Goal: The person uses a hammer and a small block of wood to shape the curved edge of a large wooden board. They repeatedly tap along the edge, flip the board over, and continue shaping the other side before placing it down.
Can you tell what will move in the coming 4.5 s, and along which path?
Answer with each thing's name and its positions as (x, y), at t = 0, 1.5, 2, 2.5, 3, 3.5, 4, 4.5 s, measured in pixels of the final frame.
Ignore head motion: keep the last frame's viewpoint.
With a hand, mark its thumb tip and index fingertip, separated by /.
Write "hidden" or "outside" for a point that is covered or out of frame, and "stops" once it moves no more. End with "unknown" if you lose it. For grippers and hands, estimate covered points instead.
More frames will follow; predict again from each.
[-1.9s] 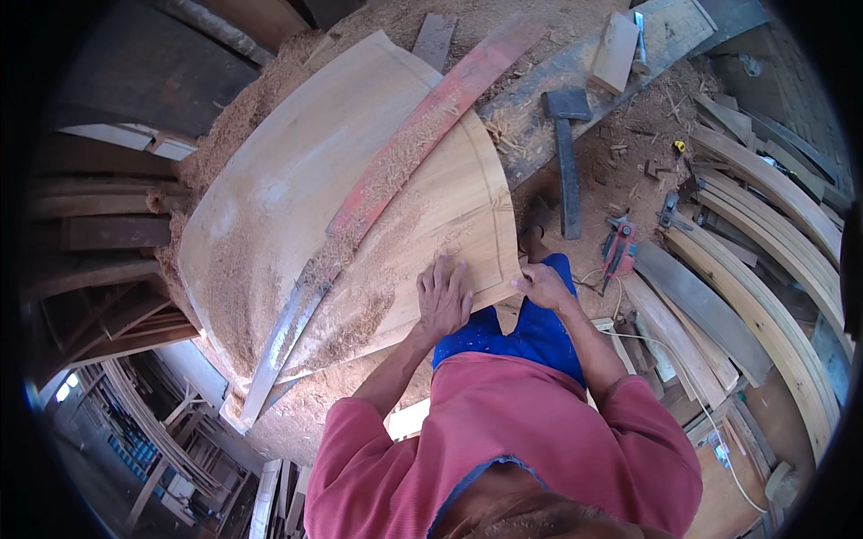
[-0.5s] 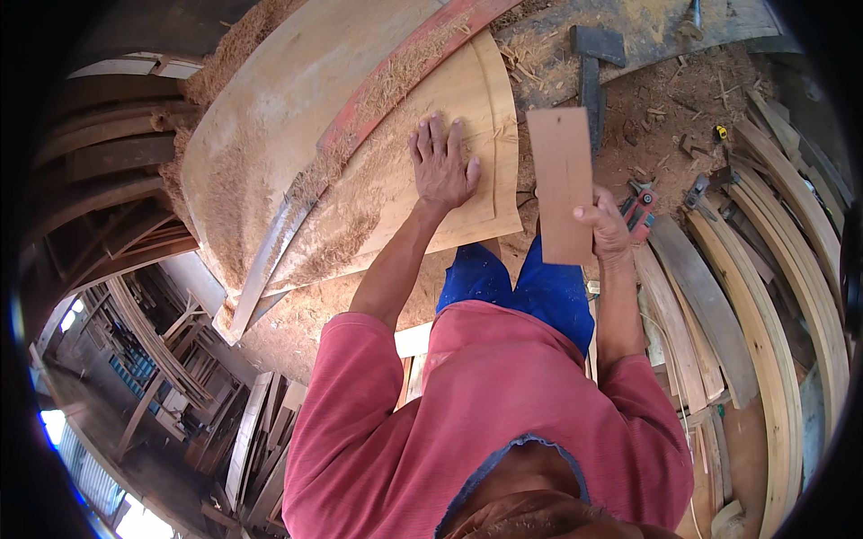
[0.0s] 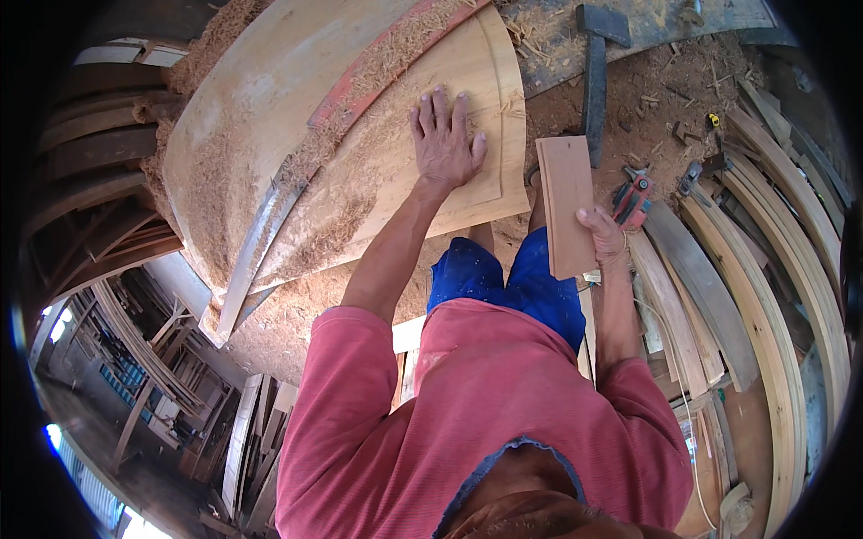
small grooved wooden block: (568, 206) (563, 114) (561, 112) (554, 123) (552, 143) (561, 145) (561, 163) (554, 125)
right hand: (581, 215)/(563, 203) (574, 114)/(566, 108) (559, 127)/(564, 115) (552, 142)/(557, 130) (550, 165)/(556, 153) (561, 160)/(564, 151) (559, 180)/(564, 173) (556, 139)/(559, 130)

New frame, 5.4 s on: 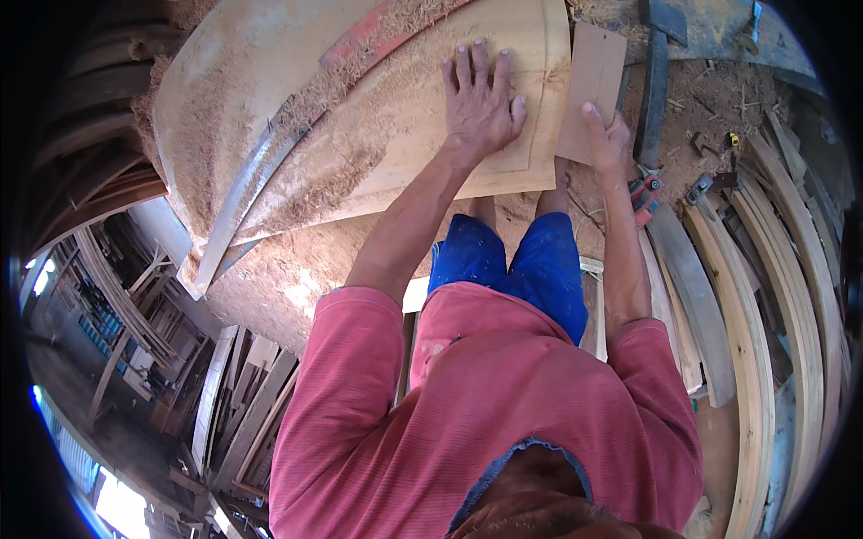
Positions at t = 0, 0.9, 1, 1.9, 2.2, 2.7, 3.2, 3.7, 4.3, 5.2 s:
small grooved wooden block: (591, 94) (588, 95) (586, 107) (582, 186) (577, 178) (596, 181) (543, 148) (552, 161) (590, 142) (612, 138)
left hand: (518, 99)/(503, 53) (517, 100)/(501, 56) (518, 101)/(500, 56) (518, 102)/(503, 58) (516, 99)/(500, 53) (507, 95)/(490, 50) (512, 116)/(494, 72) (303, 224)/(312, 220) (319, 216)/(315, 209) (295, 220)/(303, 203)
right hand: (587, 105)/(591, 101) (584, 99)/(595, 89) (582, 111)/(593, 99) (580, 163)/(580, 157) (578, 151)/(576, 142) (607, 150)/(587, 145) (545, 111)/(542, 100) (557, 118)/(553, 107) (596, 100)/(585, 96) (618, 98)/(608, 95)

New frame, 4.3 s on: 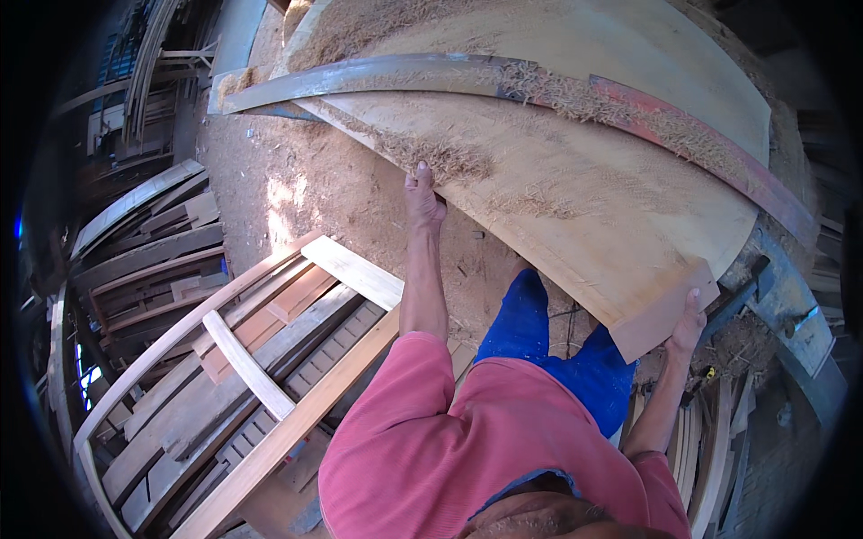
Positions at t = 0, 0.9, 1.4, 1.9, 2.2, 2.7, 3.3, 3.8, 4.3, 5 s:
large wooden board: (553, 94) (551, 101) (535, 89) (559, 87) (570, 79) (574, 96) (583, 101) (584, 101) (557, 95) (550, 94)
small grooved wooden block: (663, 311) (672, 319) (680, 311) (663, 315) (687, 351) (775, 317) (787, 297) (796, 302) stops
dark hammer: (740, 296) (740, 296) (740, 296) (740, 296) (740, 296) (740, 296) (740, 296) (735, 293) (771, 303) (771, 299)
left hand: (424, 162)/(423, 153) (394, 142)/(410, 136) (400, 135)/(405, 125) (419, 143)/(426, 136) (449, 162)/(454, 160) (439, 169)/(451, 166) (452, 172)/(464, 165) (454, 176)/(468, 169) (461, 179)/(461, 171) (393, 133)/(398, 127)
right hand: (694, 292)/(686, 281) (701, 300)/(693, 291) (709, 291)/(699, 285) (697, 302)/(690, 300) (718, 352)/(705, 349) (797, 298)/(796, 308) (779, 299)/(794, 300) (703, 304)/(722, 308) (733, 300)/(744, 302) (698, 289)/(690, 304)

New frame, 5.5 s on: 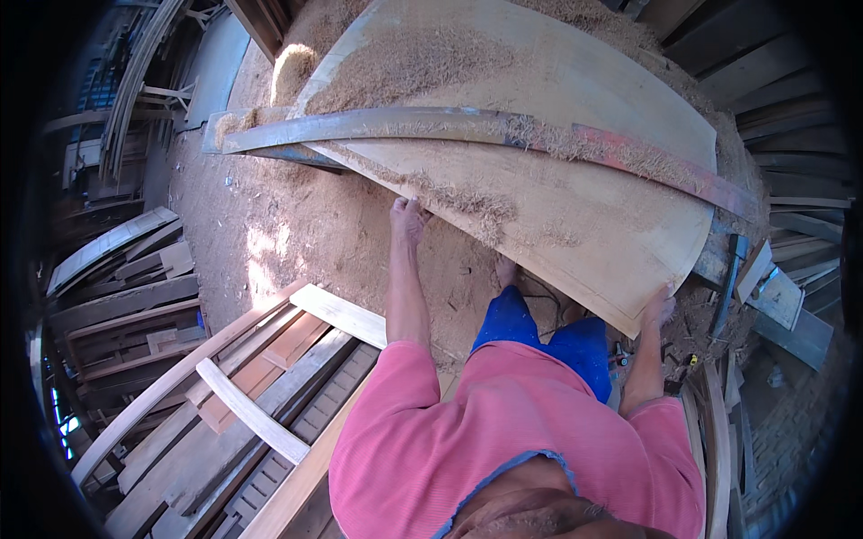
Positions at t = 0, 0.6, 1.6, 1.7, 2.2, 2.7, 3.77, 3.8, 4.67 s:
large wooden board: (526, 135) (526, 130) (548, 142) (561, 141) (509, 125) (520, 128) (504, 111) (504, 110) (457, 110)
long red and grey strip: (537, 133) (526, 133) (555, 138) (555, 138) (516, 122) (529, 130) (533, 185) (533, 185) (530, 159)
left hand: (416, 193)/(415, 193) (459, 191)/(436, 161) (484, 192)/(464, 162) (490, 196)/(477, 165) (435, 149)/(443, 131) (414, 136)/(413, 110) (475, 8)/outside (479, 7)/(478, 0) (439, 17)/(435, 16)
right hand: (669, 284)/(665, 298) (643, 301)/(637, 302) (580, 321)/(573, 327) (580, 320)/(574, 325) (519, 271)/(517, 278) (517, 247)/(504, 256) (499, 259)/(498, 247) (499, 259)/(498, 246) (514, 277)/(506, 272)

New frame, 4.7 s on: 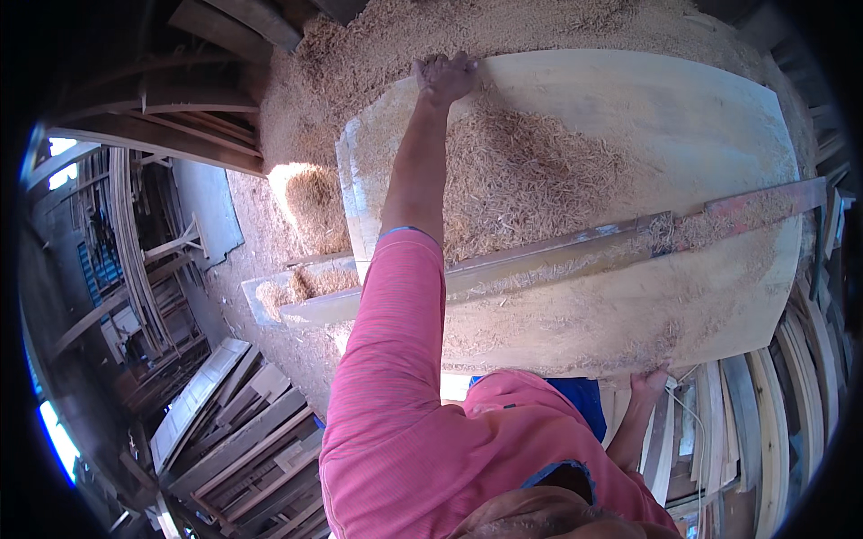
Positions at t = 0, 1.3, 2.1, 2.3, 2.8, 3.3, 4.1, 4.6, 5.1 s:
large wooden board: (573, 209) (583, 219) (562, 238) (591, 244) (596, 223) (617, 210) (630, 224) (619, 224) (614, 240)
long red and grey strip: (661, 233) (640, 191) (637, 203) (652, 204) (644, 185) stops
left hand: (474, 66)/(461, 63) (451, 326)/(420, 344) (461, 345)/(422, 348) (463, 342)/(423, 345) (451, 327)/(424, 327) (462, 340)/(464, 339) (486, 345)/(498, 328) (488, 347)/(501, 333) (462, 354)/(470, 340)
right hand: (669, 357)/(657, 346) (667, 311)/(653, 308) (661, 308)/(653, 302) (661, 315)/(651, 309) (691, 319)/(681, 312) (749, 313)/(751, 318) (750, 308)/(755, 311) (753, 310)/(758, 315) (772, 235)/(774, 243)

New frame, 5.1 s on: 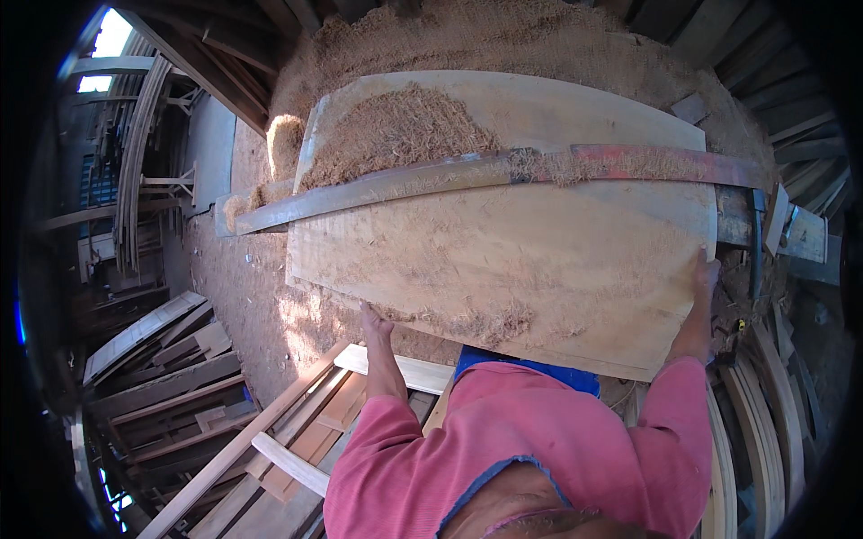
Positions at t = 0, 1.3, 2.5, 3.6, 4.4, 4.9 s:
large wooden board: (506, 216) (506, 242) (482, 240) (506, 258) (500, 286) (499, 288)
left hand: (357, 300)/(370, 294) (361, 322)/(368, 316) (299, 242)/(295, 245) (309, 262)/(305, 267) (306, 308)/(303, 311) (303, 335)/(301, 338)
right hand: (701, 246)/(708, 261) (704, 300)/(706, 313) (733, 245)/(736, 249) (731, 261)/(736, 268) (722, 254)/(730, 260) (702, 225)/(711, 234)

